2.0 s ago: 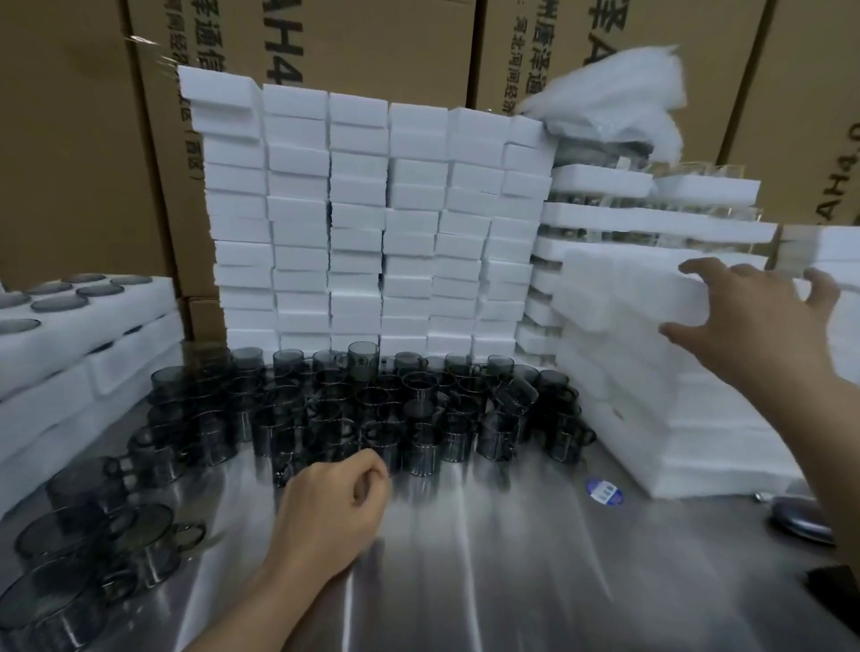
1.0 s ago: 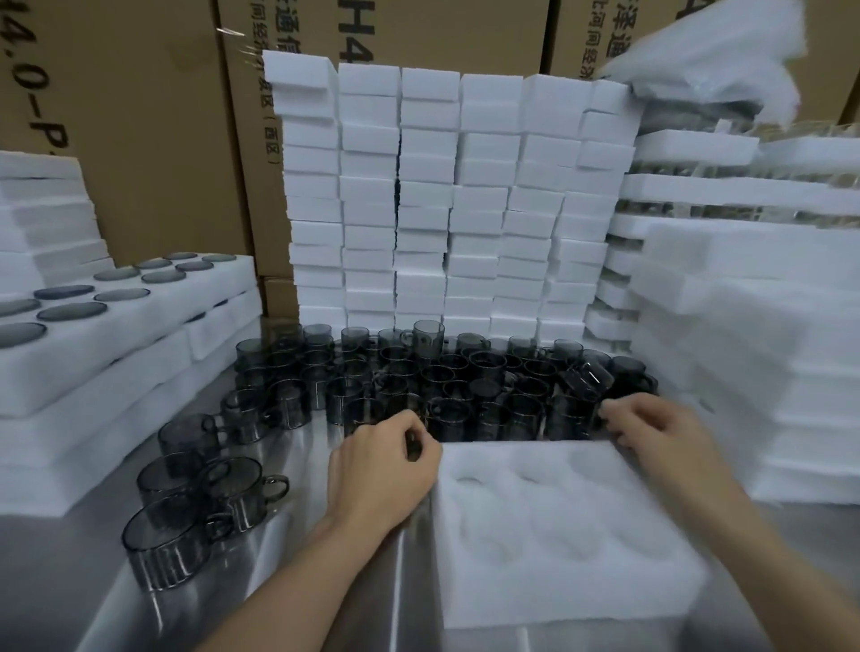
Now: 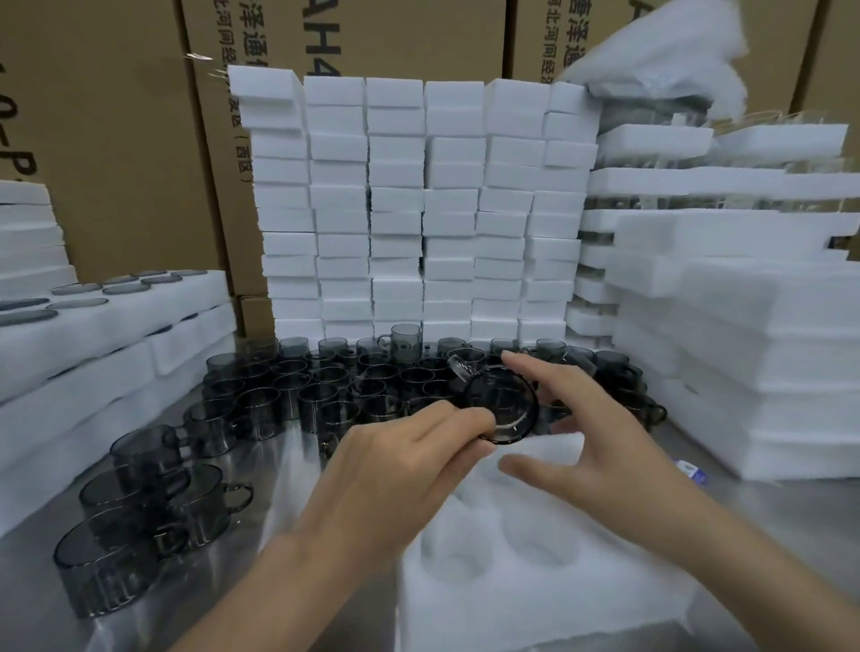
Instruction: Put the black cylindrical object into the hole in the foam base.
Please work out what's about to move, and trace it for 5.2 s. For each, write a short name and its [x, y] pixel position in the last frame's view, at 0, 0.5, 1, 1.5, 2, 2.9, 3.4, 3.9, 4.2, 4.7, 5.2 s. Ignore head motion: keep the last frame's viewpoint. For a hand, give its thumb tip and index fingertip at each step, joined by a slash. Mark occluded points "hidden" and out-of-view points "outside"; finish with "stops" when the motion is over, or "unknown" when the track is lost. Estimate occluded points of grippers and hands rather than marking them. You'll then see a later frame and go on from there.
white foam base with six holes: [537, 544] [537, 544] [537, 544] [537, 544] [537, 544] [537, 544] [537, 544] [537, 544] [539, 546] [486, 535] [487, 531]
smoky black glass cup: [499, 405] [530, 410] [510, 398] [494, 395] [498, 400] [487, 406] [480, 409] [486, 424] [568, 409] [562, 470] [557, 480]
left hand: [481, 429]/[482, 418] [515, 449]/[478, 349] [488, 443]/[470, 358] [483, 430]/[464, 371] [486, 434]/[469, 386] [499, 442]/[467, 372] [498, 439]/[464, 361] [436, 395]/[508, 447] [521, 525]/[513, 476] [468, 482]/[469, 471] [464, 476]/[466, 474]
right hand: [503, 465]/[502, 364] [506, 442]/[502, 386] [503, 425]/[480, 422] [533, 372]/[471, 425] [510, 404]/[487, 421] [509, 438]/[508, 367] [499, 437]/[506, 376] [514, 416]/[478, 396] [565, 368]/[545, 370] [518, 449]/[535, 453] [522, 434]/[512, 398]

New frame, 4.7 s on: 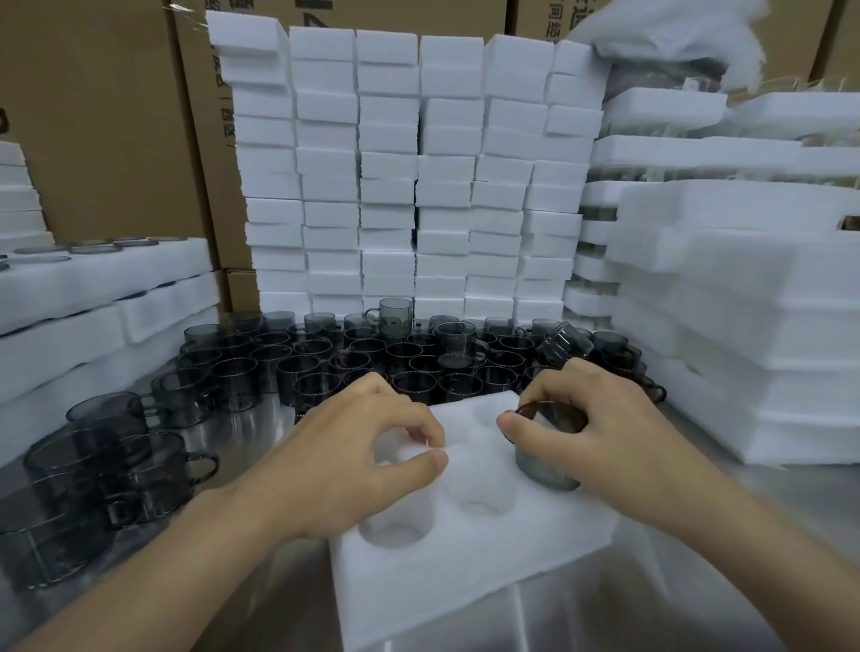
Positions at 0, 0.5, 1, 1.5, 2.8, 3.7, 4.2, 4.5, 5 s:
smoky black glass cup: [551, 444] [544, 452] [535, 457] [531, 463] [547, 461] stops
smoky black glass cup: [317, 395] [317, 395] [312, 394] [309, 393] [463, 381] [503, 378] [499, 370] [483, 370] [487, 407]
left hand: [447, 454]/[450, 444] [442, 447]/[447, 447] [405, 392]/[418, 393] [344, 390]/[318, 357] [473, 430]/[456, 330] [461, 410]/[470, 347] [469, 395]/[463, 341] [480, 402]/[462, 330] [493, 417]/[492, 433]
right hand: [504, 420]/[523, 427] [508, 402]/[499, 366] [474, 457]/[458, 380] [475, 472]/[457, 404] [474, 435]/[478, 326] [506, 361]/[498, 381] [505, 359]/[481, 384] [487, 391]/[499, 360] [532, 366]/[515, 318]

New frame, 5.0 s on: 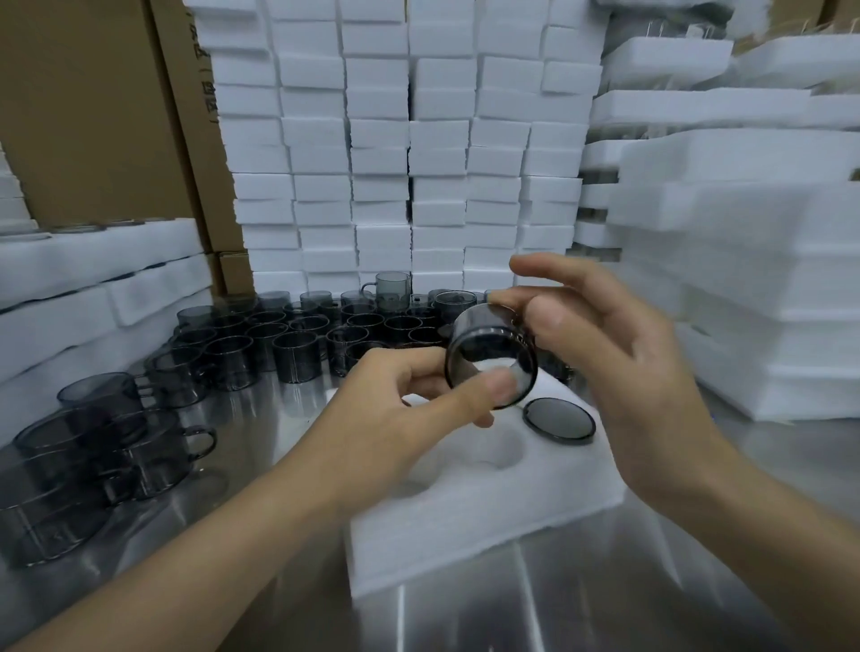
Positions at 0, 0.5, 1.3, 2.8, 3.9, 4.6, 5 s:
smoky black glass cup: [490, 355] [460, 335] [493, 403] [483, 442] stops
smoky black glass cup: [156, 452] [156, 452] [156, 452] hidden [315, 398] [452, 354] [457, 333]
left hand: [497, 370]/[496, 392] [415, 301]/[511, 393] [425, 355]/[460, 344] [315, 294]/[327, 300] [326, 423]/[339, 381] [470, 398]/[466, 299] [448, 383]/[462, 272]
right hand: [537, 313]/[517, 269] [471, 388]/[461, 291] [510, 379]/[460, 370] [469, 451]/[438, 428] [467, 443]/[443, 426] [470, 395]/[474, 300] [478, 372]/[490, 307]

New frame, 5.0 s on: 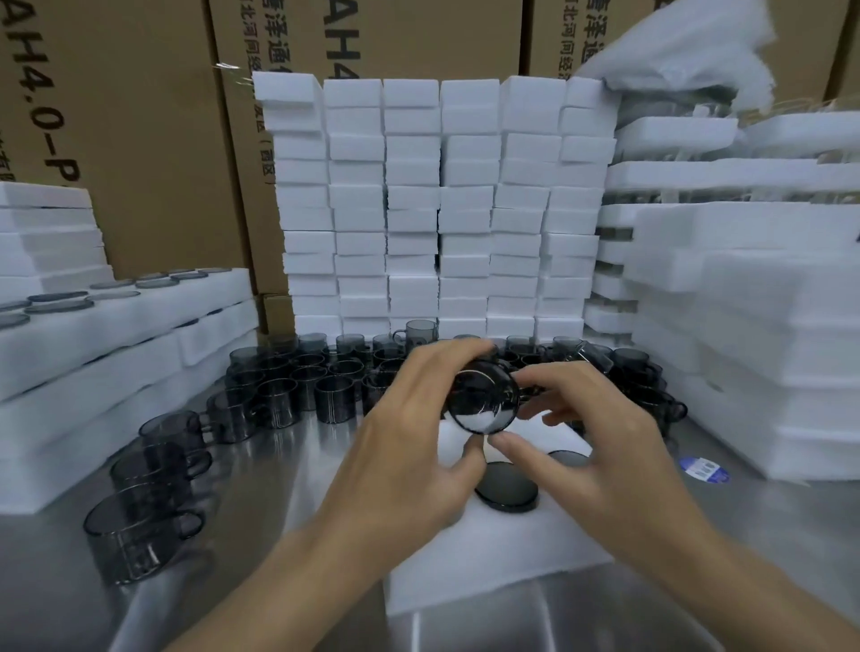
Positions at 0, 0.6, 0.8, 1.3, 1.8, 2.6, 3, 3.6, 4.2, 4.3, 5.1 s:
white foam base with six holes: [486, 511] [486, 511] [486, 511] [486, 511] [486, 511] [486, 511] [486, 511] [486, 511] [507, 521] stops
smoky black glass cup: [482, 397] [490, 368] [494, 363] [506, 363] [491, 374] [509, 401] [500, 407] [516, 387] [548, 411] [543, 419] [541, 431]
left hand: [473, 437]/[487, 345] [474, 410]/[462, 335] [483, 408]/[464, 332] [464, 415]/[472, 343] [477, 412]/[463, 349] [512, 427]/[494, 361] [512, 448]/[504, 370] [485, 407]/[479, 353] [474, 470]/[476, 464] stops
right hand: [500, 432]/[510, 376] [526, 415]/[526, 387] [535, 409]/[538, 384] [564, 365]/[551, 365] [543, 383]/[536, 354] [534, 407]/[530, 354] [511, 434]/[508, 357] [510, 410]/[520, 387] [539, 427]/[540, 419] [539, 434]/[533, 430] [544, 415]/[525, 396]

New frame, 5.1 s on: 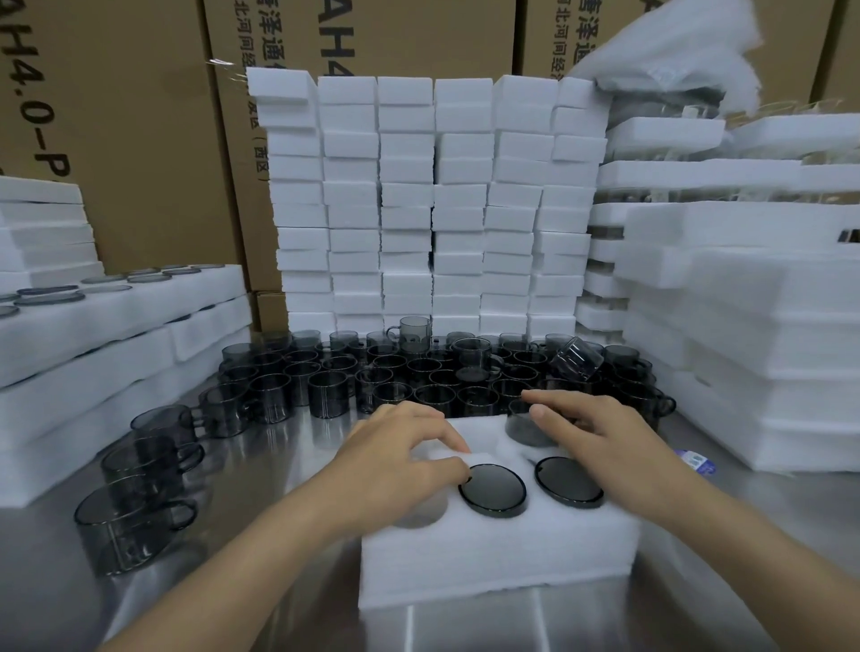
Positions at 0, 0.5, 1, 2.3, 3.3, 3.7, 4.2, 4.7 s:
smoky black glass cup: [141, 465] [141, 465] [141, 465] hidden [467, 415] [489, 390] [500, 378] [505, 303]
left hand: [467, 457]/[470, 451] [429, 407]/[435, 413] [334, 441]/[324, 423] [365, 431]/[358, 418] [465, 408]/[519, 381] [498, 427]/[520, 355] [510, 420]/[492, 319] [532, 351]/[497, 273]
right hand: [535, 407]/[517, 389] [521, 429]/[514, 409] [525, 425]/[519, 409] [522, 426]/[515, 405] [462, 485]/[445, 395] [484, 437]/[492, 358] [484, 431]/[504, 327] [513, 353]/[541, 284]

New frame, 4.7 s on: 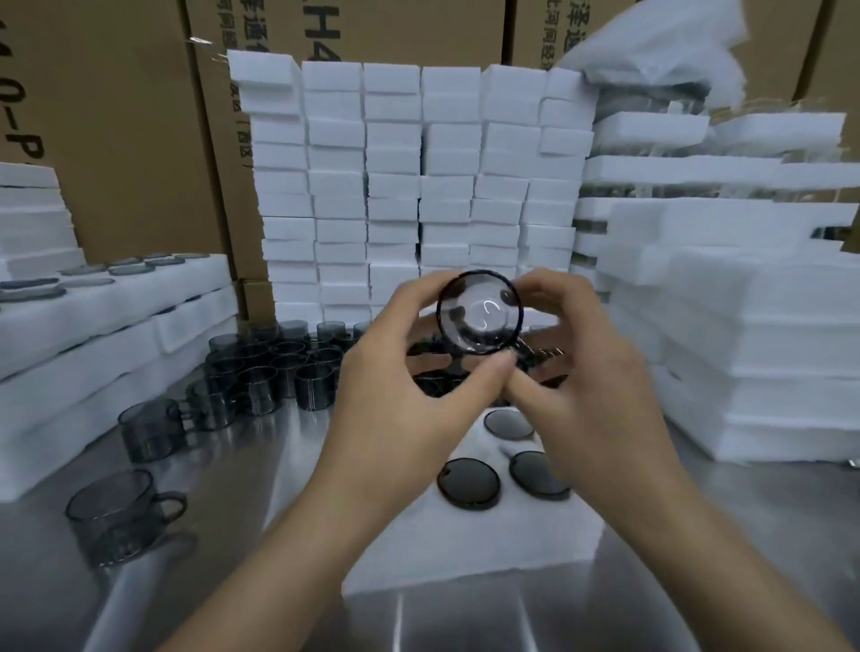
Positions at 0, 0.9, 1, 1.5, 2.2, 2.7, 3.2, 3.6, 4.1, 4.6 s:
white foam base with six holes: [473, 500] [473, 500] [473, 500] [473, 500] [474, 494] [476, 547] [467, 552] stops
smoky black glass cup: [480, 312] [487, 328] [504, 337] [489, 356] [558, 344] [505, 404] [467, 440] [466, 445] [465, 455] [462, 464]
left hand: [504, 358]/[472, 283] [486, 354]/[468, 289] [488, 369]/[487, 300] [530, 383]/[497, 312] [485, 480]/[443, 428] [485, 579]/[458, 479] [470, 581]/[445, 455] [464, 579]/[443, 457] [463, 573]/[443, 459] [463, 581]/[442, 463]
right hand: [487, 359]/[514, 296] [465, 354]/[486, 335] [527, 318]/[481, 367] [535, 332]/[476, 417] [578, 336]/[584, 335] [505, 392]/[529, 404] [461, 438]/[488, 430] [461, 443]/[480, 396] [457, 466]/[467, 402] [464, 437]/[475, 399]

